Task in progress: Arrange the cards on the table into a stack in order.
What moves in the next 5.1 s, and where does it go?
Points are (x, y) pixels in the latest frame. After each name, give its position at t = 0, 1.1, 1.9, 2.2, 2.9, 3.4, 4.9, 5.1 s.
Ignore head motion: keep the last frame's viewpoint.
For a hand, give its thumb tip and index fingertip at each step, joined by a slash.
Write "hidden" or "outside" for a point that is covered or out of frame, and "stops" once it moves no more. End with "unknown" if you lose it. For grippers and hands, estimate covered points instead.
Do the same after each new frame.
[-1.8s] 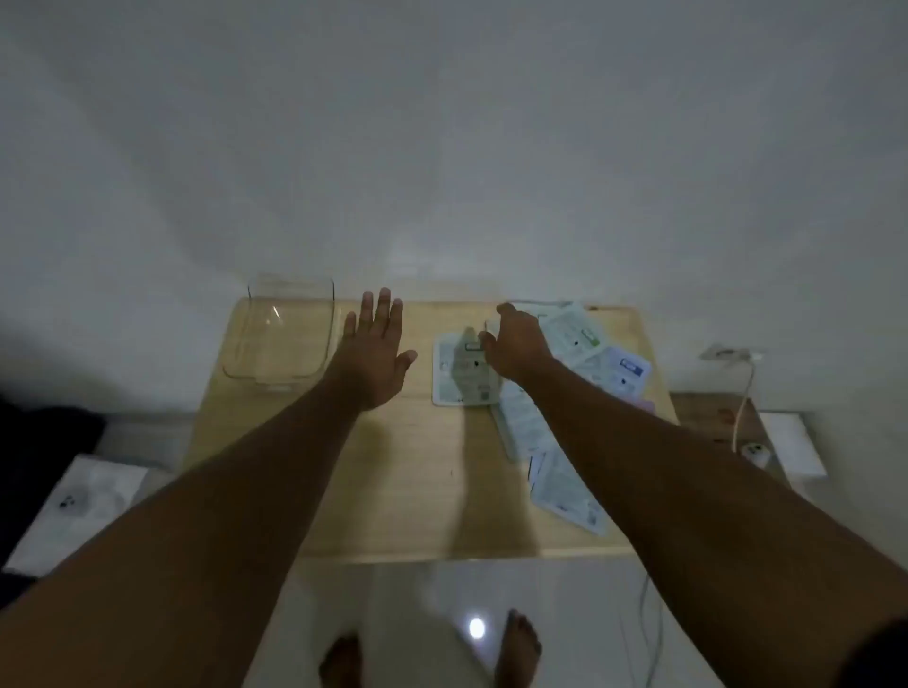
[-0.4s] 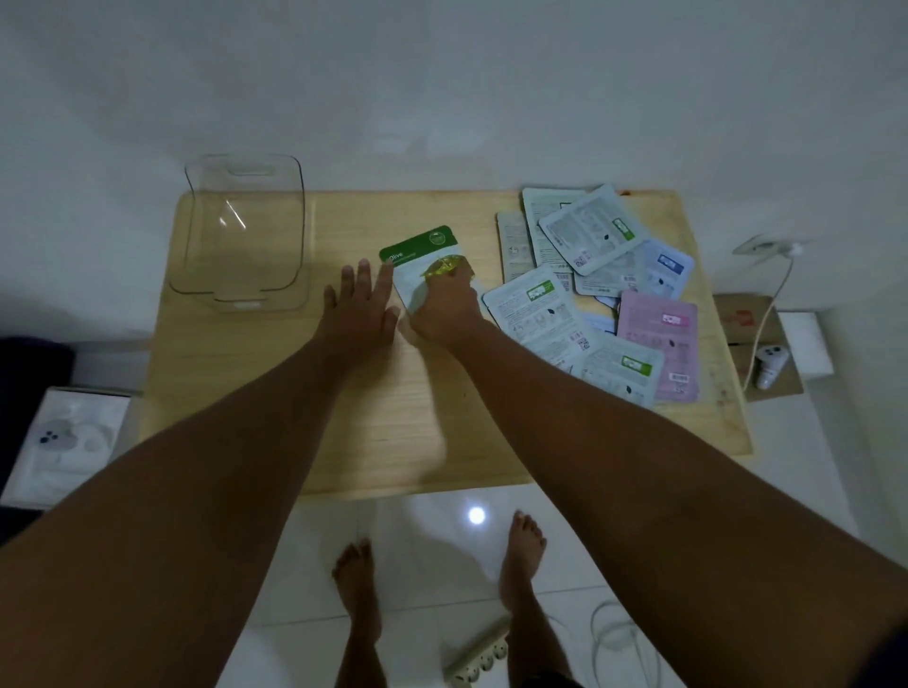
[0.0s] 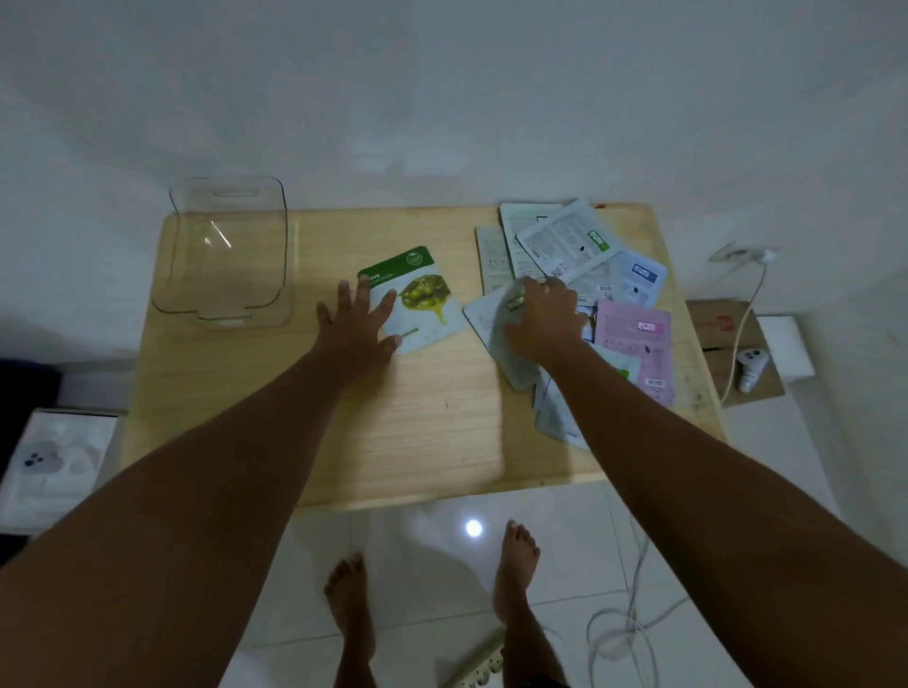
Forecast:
green aloe vera mask packet: (511, 329) (420, 299) (433, 298) (433, 298) (433, 298) hidden hidden hidden
green aloe vera mask packet: (569, 241) (569, 241) (567, 237) (567, 239) (470, 243) (435, 284) stops
green cucumber mask packet: hidden hidden hidden hidden (581, 261) (581, 261) (542, 264) (525, 261)
left hand: (400, 335)/(390, 289) (398, 343)/(392, 294) (407, 332)/(403, 291) (407, 329)/(404, 289) (410, 325)/(406, 285) (406, 316)/(399, 270) (415, 322)/(407, 286) (414, 323)/(407, 285)
right hand: (511, 317)/(527, 287) (395, 268)/(417, 277) (549, 249)/(598, 257) (541, 264)/(596, 260) (467, 253)/(465, 250) (446, 321)/(441, 294) (523, 278)/(564, 276) (549, 262)/(554, 268)

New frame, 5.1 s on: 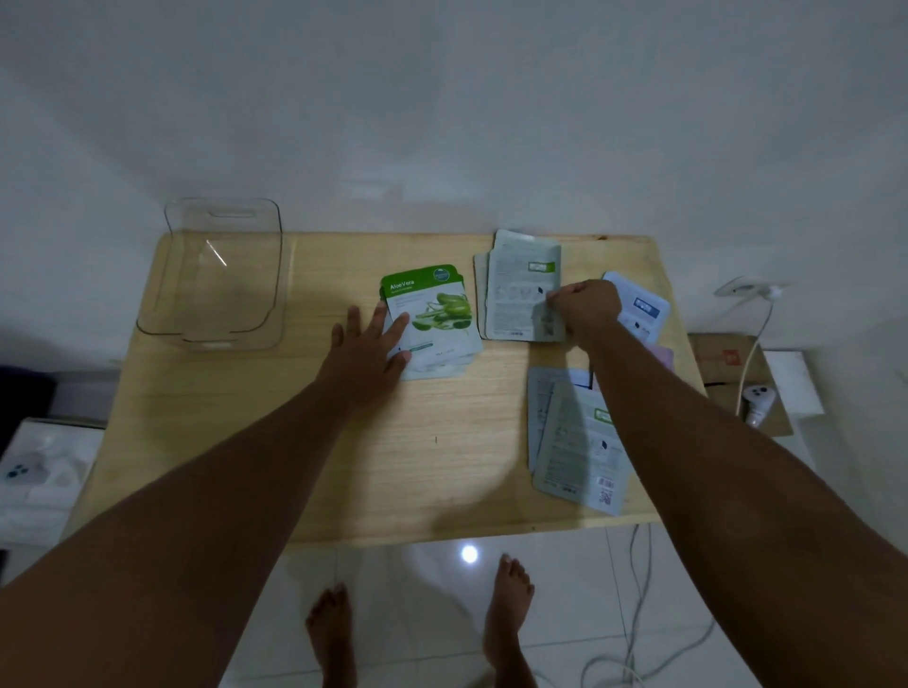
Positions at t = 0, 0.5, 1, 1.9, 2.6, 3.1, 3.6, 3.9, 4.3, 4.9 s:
green cucumber mask packet: (524, 292) (431, 325) (423, 317) (428, 320) hidden hidden hidden hidden hidden hidden
dark green olive mask packet: (518, 238) (518, 238) (518, 238) (464, 270) (421, 319) (421, 322) (421, 322) (421, 322) hidden hidden
yellow honey mask packet: (481, 295) (481, 295) (481, 295) (481, 295) (481, 295) (506, 296) (518, 269) (438, 293) (435, 315) (451, 320)
left hand: (407, 351)/(402, 312) (402, 357)/(398, 313) (407, 348)/(400, 309) (408, 350)/(399, 308) (408, 341)/(401, 302) (424, 350)/(400, 308) (420, 351)/(404, 307) (418, 351)/(403, 306) (404, 340)/(392, 294) (426, 352)/(408, 306)
right hand: (547, 294)/(554, 301) (410, 292)/(420, 298) (451, 307)/(457, 291) (483, 281)/(482, 259) (426, 361)/(429, 312) (492, 328)/(537, 297) (525, 277)/(521, 262) (429, 317)/(437, 306) (445, 351)/(447, 315) (587, 333)/(615, 319)

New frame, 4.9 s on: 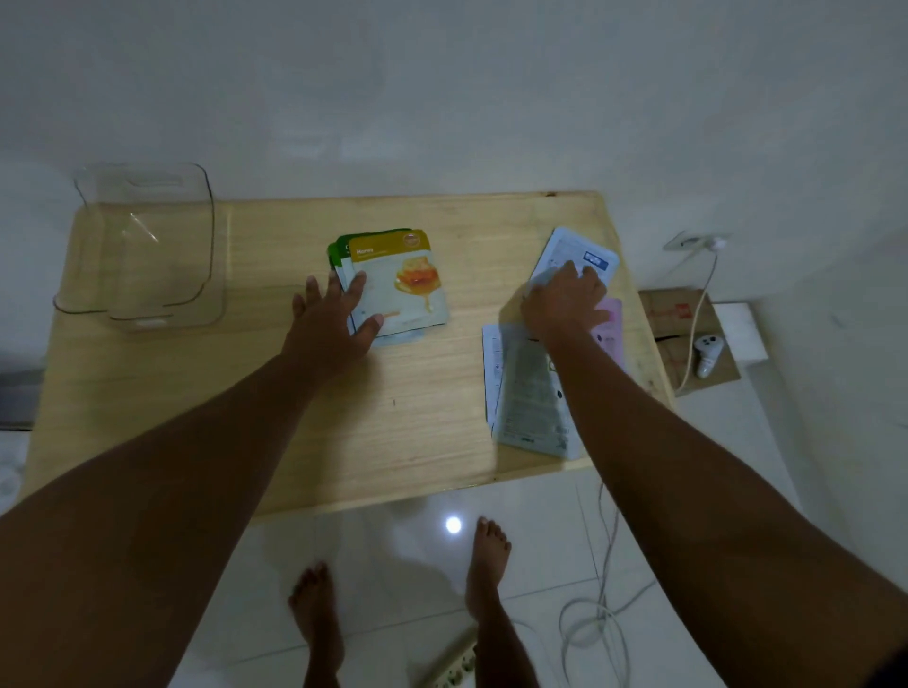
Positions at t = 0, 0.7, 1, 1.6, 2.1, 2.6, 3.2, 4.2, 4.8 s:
blue blueberry mask packet: (573, 265) (561, 264) (507, 200) (396, 271) (398, 276) (398, 276) (398, 276) hidden hidden
pink pomegranate mask packet: (606, 332) (606, 332) (606, 332) (606, 332) (606, 332) (579, 327) (538, 280) (396, 274) (403, 274)
yellow honey mask packet: hidden hidden hidden hidden hidden hidden (574, 356) (574, 356) (571, 334)
right hand: (539, 288)/(565, 272) (567, 269)/(592, 271) (518, 200)/(515, 198) (412, 275)/(405, 260) (478, 293)/(486, 264) (564, 335)/(614, 324) (555, 253)/(560, 240) (423, 291)/(411, 270) (544, 345)/(594, 319)

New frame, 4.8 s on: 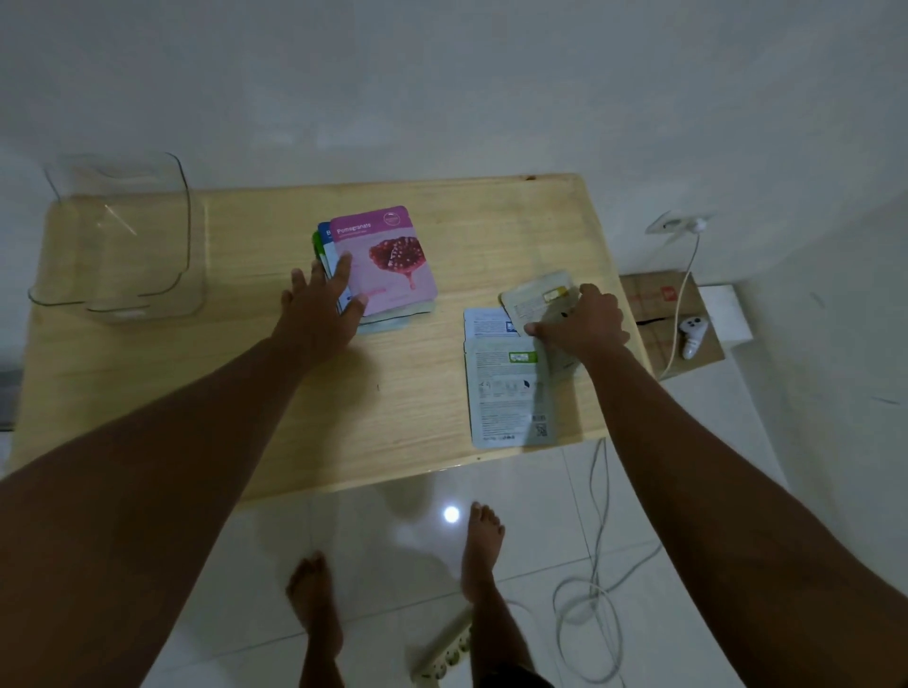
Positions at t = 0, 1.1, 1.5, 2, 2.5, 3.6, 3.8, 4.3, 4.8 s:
yellow honey mask packet: (546, 314) (370, 258) (370, 257) (379, 260) (379, 260) hidden hidden hidden hidden
green cucumber mask packet: (511, 390) (511, 390) (511, 390) (483, 402) (485, 377) (371, 259) (374, 258) (383, 259) (383, 259)
blue blueberry mask packet: (488, 323) (488, 323) (488, 323) (488, 323) (488, 323) (488, 323) (488, 323) (484, 356) (448, 304)
right hand: (524, 328)/(574, 301) (377, 263)/(384, 238) (386, 279)/(401, 248) (465, 392)/(513, 331) (487, 353)/(532, 311) (365, 268)/(373, 244) (408, 281)/(412, 248) (485, 357)/(526, 318) (498, 281)/(499, 273)

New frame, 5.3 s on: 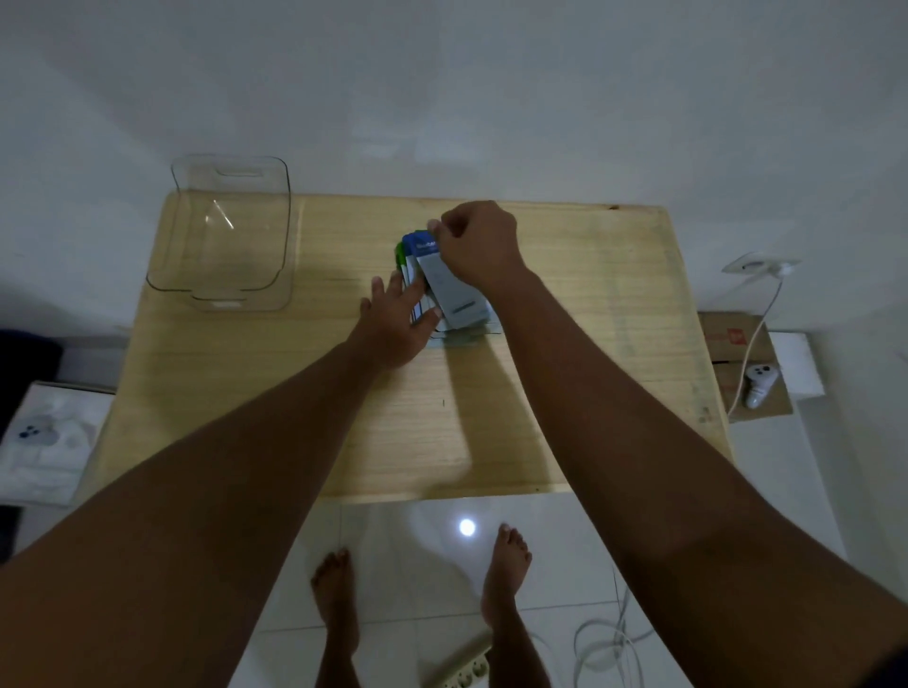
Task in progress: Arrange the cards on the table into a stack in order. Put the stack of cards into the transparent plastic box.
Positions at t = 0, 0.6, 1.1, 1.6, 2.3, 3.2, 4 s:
blue blueberry mask packet: (450, 279) (452, 272) (442, 268) (434, 260) outside outside (3, 137)
left hand: (438, 310)/(421, 271) (415, 264)/(388, 252) (432, 271)/(413, 284) (419, 272)/(408, 280) (175, 133)/(163, 109) (189, 165)/(174, 139) (199, 188)/(179, 158)
right hand: (431, 224)/(442, 233) (467, 260)/(498, 240) (434, 278)/(469, 284) (423, 264)/(452, 272) (240, 131)/(256, 119) (248, 185)/(272, 154) (256, 192)/(300, 165)

